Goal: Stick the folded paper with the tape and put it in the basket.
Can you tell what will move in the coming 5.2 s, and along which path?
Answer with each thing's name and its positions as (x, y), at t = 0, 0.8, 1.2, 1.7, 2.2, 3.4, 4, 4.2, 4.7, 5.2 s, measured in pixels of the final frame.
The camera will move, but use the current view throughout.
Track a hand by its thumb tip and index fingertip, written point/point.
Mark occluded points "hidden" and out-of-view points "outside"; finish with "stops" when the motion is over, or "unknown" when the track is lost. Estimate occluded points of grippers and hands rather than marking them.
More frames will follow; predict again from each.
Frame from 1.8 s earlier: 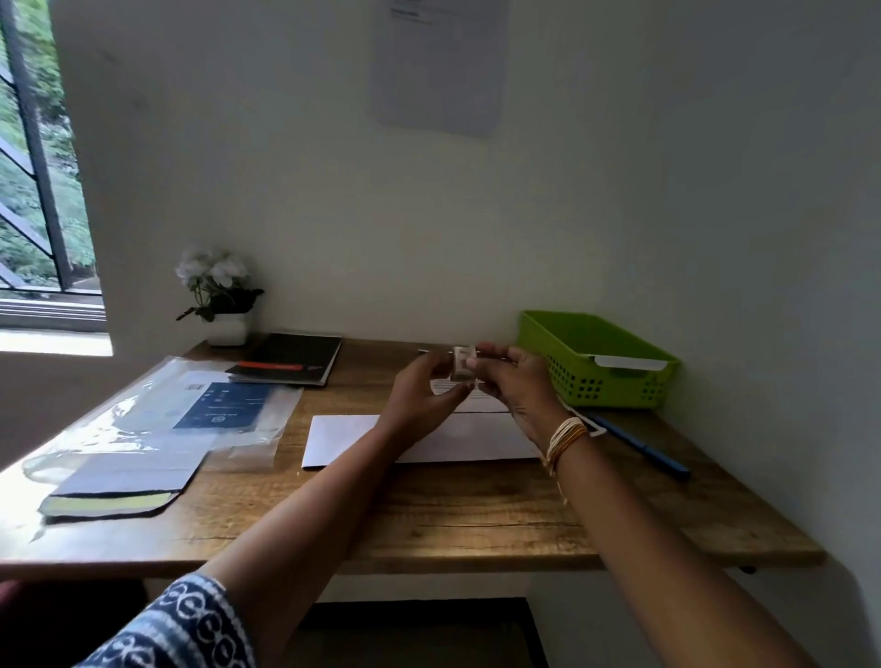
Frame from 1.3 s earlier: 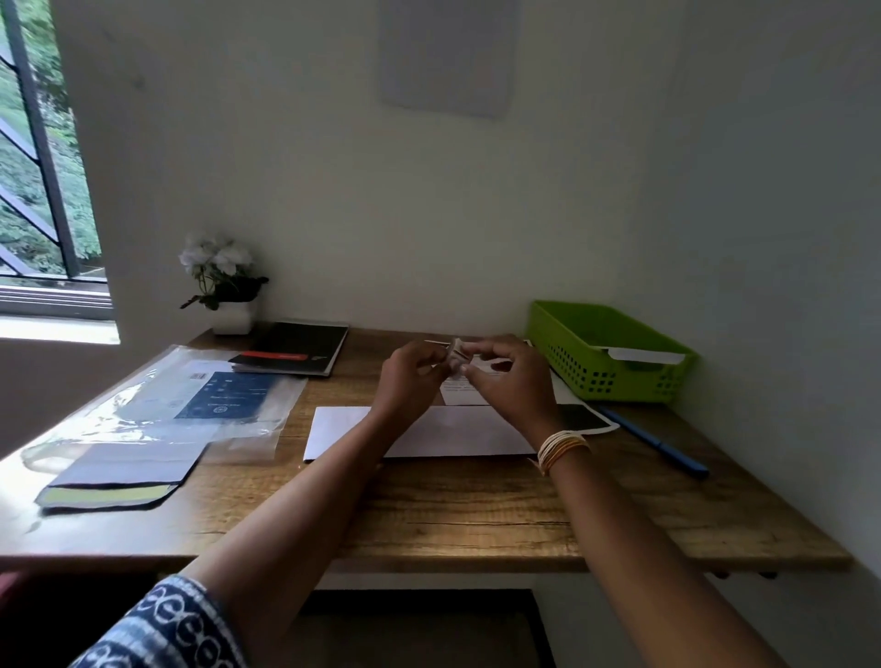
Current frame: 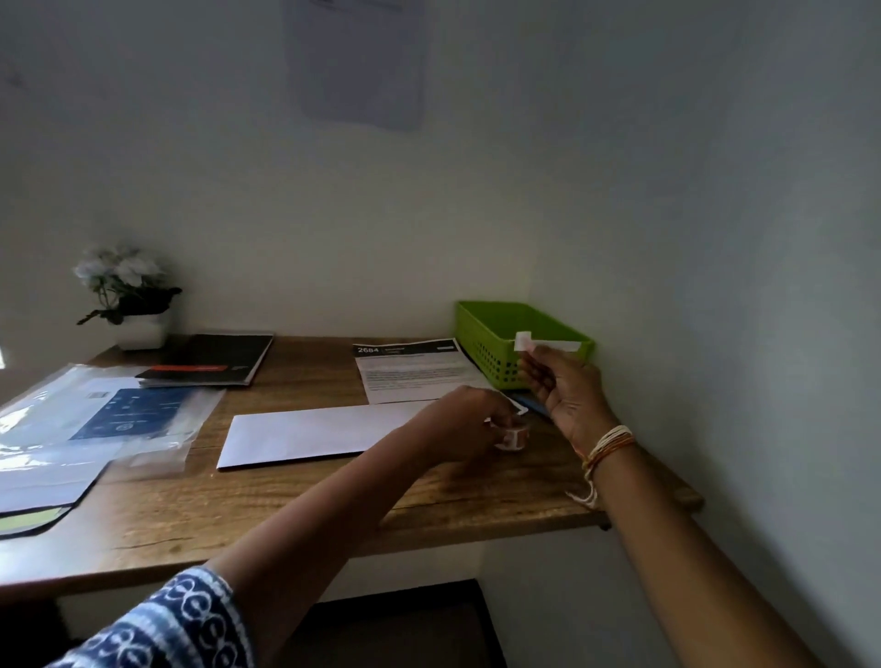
small piece of sticker tape: (523, 342) (424, 355) (416, 351) (422, 372) (428, 399) (430, 405) (427, 407) (435, 408) (436, 407) (425, 403)
left hand: (507, 431)/(518, 420) (425, 363)/(421, 357) (402, 351)/(405, 353) (406, 371)/(409, 374) (421, 404)/(424, 394) (424, 406)/(426, 395) (421, 406)/(424, 395) (420, 406)/(419, 395) (424, 410)/(415, 392) (419, 427)/(381, 396)
right hand: (529, 348)/(531, 346) (427, 361)/(433, 361) (432, 354)/(431, 358) (429, 371)/(434, 375) (444, 401)/(440, 406) (440, 399)/(462, 390) (431, 407)/(427, 403) (436, 409)/(442, 403) (455, 400)/(464, 392) (443, 403)/(460, 395)

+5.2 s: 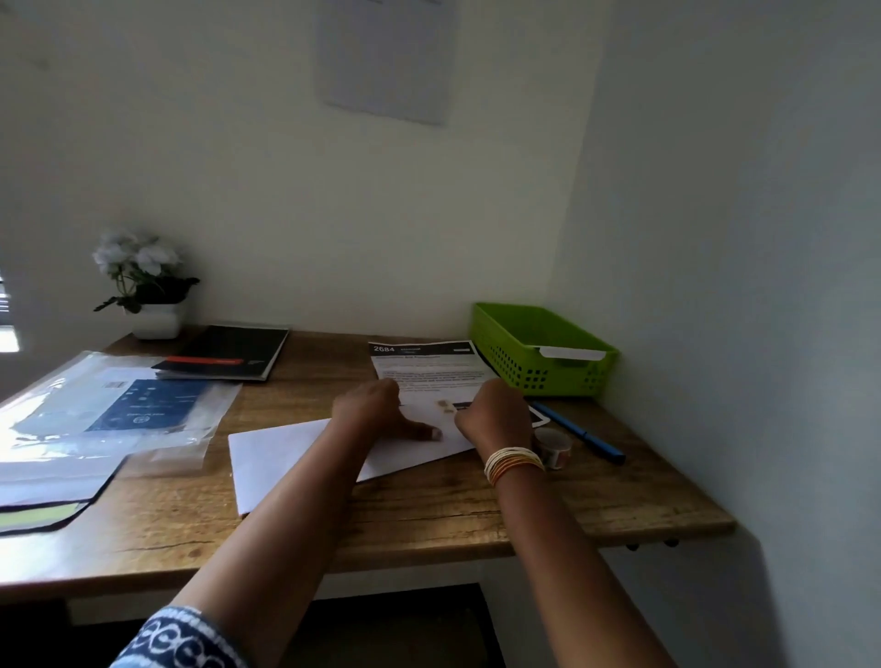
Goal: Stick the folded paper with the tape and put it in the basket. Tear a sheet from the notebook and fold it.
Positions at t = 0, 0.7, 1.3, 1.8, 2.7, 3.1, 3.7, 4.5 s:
small piece of sticker tape: (446, 406) (382, 300) hidden hidden hidden hidden hidden hidden
closed white envelope: (365, 443) (442, 380) (568, 321) (577, 337) (546, 347) stops
white envelope with yellow flap strip: (48, 489) (48, 489) (48, 489) (48, 489) (48, 489) (48, 489) (21, 478) (27, 399)
left hand: (440, 431)/(400, 397) (398, 320)/(395, 327) (533, 328)/(531, 335) (546, 336)/(541, 341) (316, 412)/(325, 397) (179, 454)/(184, 413) (6, 445)/(24, 429) outside/(23, 425)
right hand: (465, 407)/(482, 400) (445, 378)/(440, 390) (570, 319)/(576, 320) (583, 319)/(585, 322) (326, 417)/(330, 411) (223, 452)/(224, 439) (47, 516)/(81, 464) (111, 353)/(108, 350)

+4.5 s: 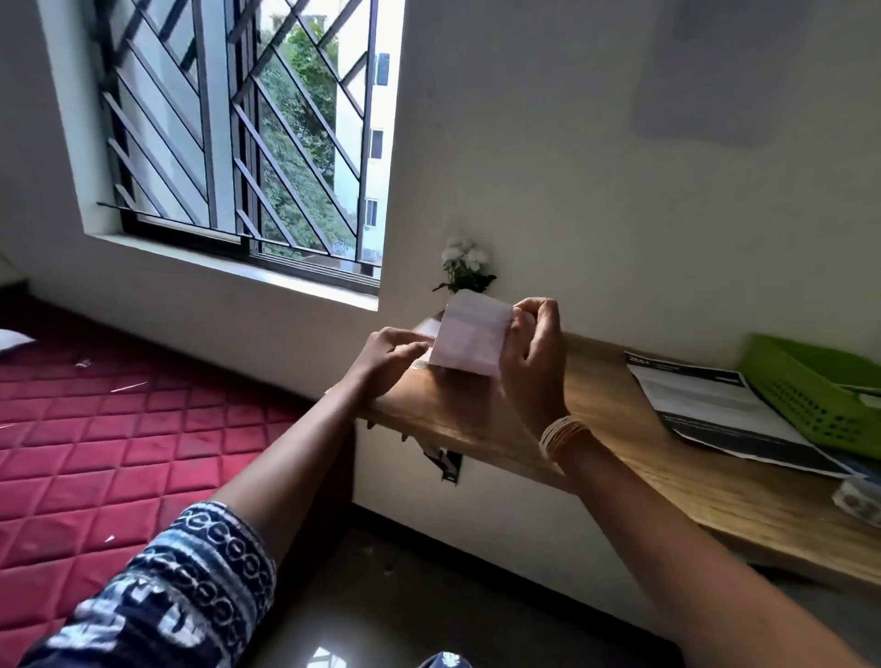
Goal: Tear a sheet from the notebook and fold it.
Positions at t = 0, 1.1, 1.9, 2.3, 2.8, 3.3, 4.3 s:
white envelope with yellow flap strip: (471, 335) (588, 323) (516, 351) (489, 356) (477, 356) stops
printed paper sheet: (716, 413) (716, 413) (716, 413) (716, 413) (724, 411) (629, 372) (639, 395)
left hand: (432, 342)/(438, 352) (543, 311)/(557, 300) (581, 371)/(581, 362) (565, 374)/(568, 384) (586, 388)/(598, 389) (558, 337)/(554, 334) (588, 341)/(579, 327)
right hand: (519, 316)/(516, 315) (663, 335)/(649, 331) (580, 389)/(574, 377) (617, 381)/(625, 384) (648, 402)/(658, 396) (647, 375)/(626, 365) (620, 396)/(611, 389)

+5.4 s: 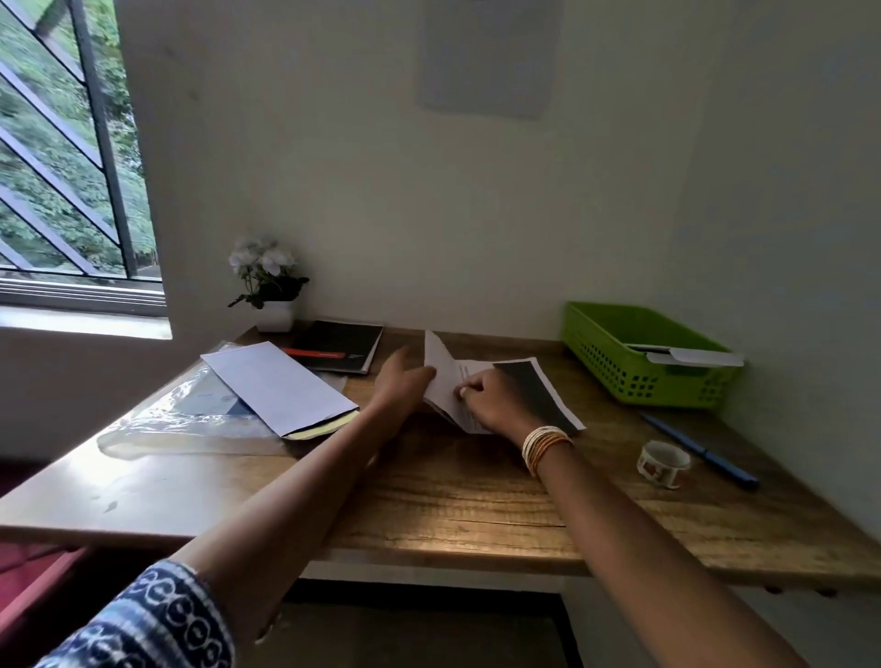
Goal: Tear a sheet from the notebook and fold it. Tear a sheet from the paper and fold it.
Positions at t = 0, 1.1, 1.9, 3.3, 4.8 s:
printed paper sheet: (489, 388) (461, 385) (481, 384) (472, 402) (523, 393)
left hand: (432, 369)/(406, 347) (447, 388)/(435, 352) (457, 394)/(469, 374) (442, 407)/(431, 379) (310, 407)/(307, 388)
right hand: (459, 386)/(454, 393) (470, 391)/(473, 402) (490, 400)/(501, 391) (497, 419)/(532, 400) (352, 401)/(360, 399)

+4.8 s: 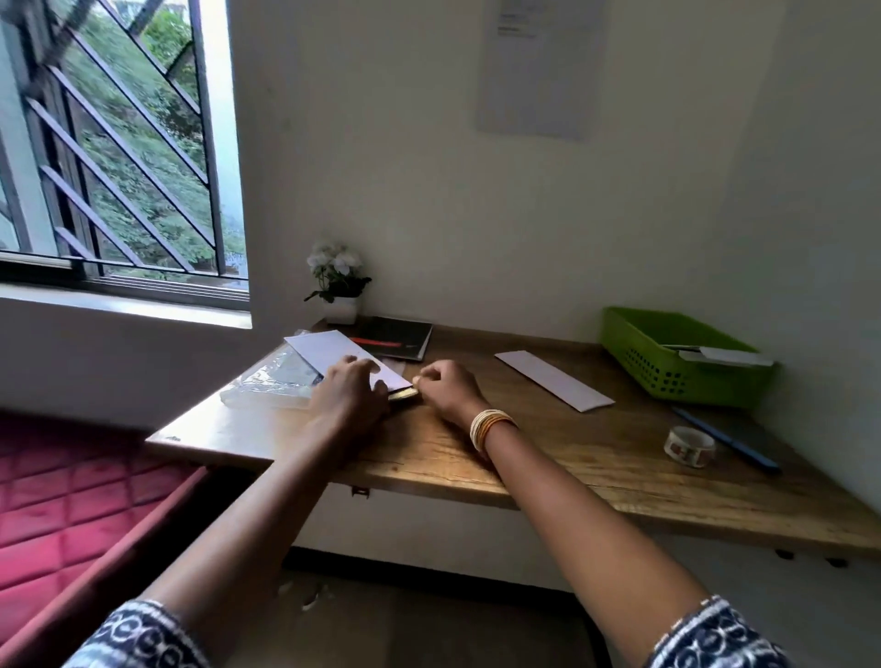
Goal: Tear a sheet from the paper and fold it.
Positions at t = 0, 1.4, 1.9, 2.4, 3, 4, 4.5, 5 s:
white envelope with yellow flap strip: (348, 361) (465, 356) (466, 355) (469, 345) (462, 348) (468, 351) stops
printed paper sheet: (553, 380) (553, 380) (553, 380) (553, 380) (547, 370) (543, 381) (501, 406) (506, 389)
left hand: (379, 381)/(376, 366) (476, 384)/(473, 376) (461, 372)/(467, 368) (465, 358)/(467, 355) (466, 358)/(469, 358) (473, 371)/(472, 367) (473, 369)/(475, 369) (476, 373)/(492, 362)
right hand: (414, 378)/(419, 379) (511, 383)/(506, 379) (495, 381)/(505, 365) (484, 373)/(480, 362) (536, 368)/(557, 366) (539, 379)/(561, 361) (500, 405)/(514, 383) (517, 408)/(510, 410)

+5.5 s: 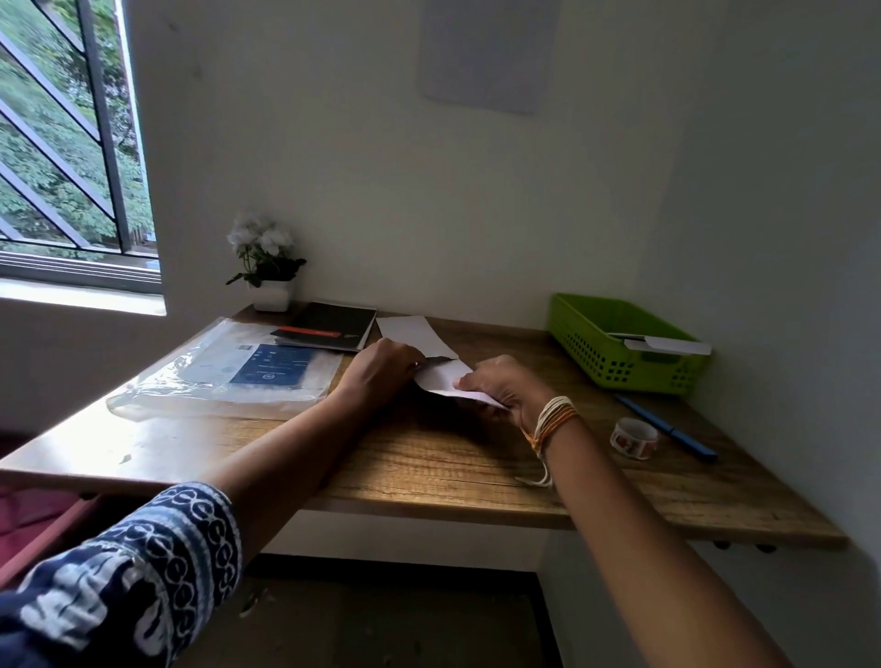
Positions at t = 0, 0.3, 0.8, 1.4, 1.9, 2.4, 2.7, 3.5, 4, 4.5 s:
white envelope with yellow flap strip: (416, 340) (431, 343) (432, 344) (424, 347) (432, 351) stops
printed paper sheet: (457, 383) (455, 384) (438, 382) hidden hidden hidden hidden hidden hidden hidden
left hand: (416, 362)/(426, 354) (423, 367)/(433, 348) (418, 362)/(422, 367) (422, 362)/(431, 364) (415, 363)/(423, 361) (433, 376)/(429, 374) (424, 376)/(435, 364) (427, 380)/(432, 365) (422, 385)/(434, 373) (411, 381)/(434, 377)
right hand: (455, 386)/(460, 383) (453, 368)/(484, 361) (447, 394)/(450, 378) (450, 369)/(459, 359) (459, 400)/(446, 374) (465, 379)/(464, 378) (462, 381)/(464, 366) (463, 383)/(452, 377) (460, 387)/(448, 382) (467, 378)/(458, 364)

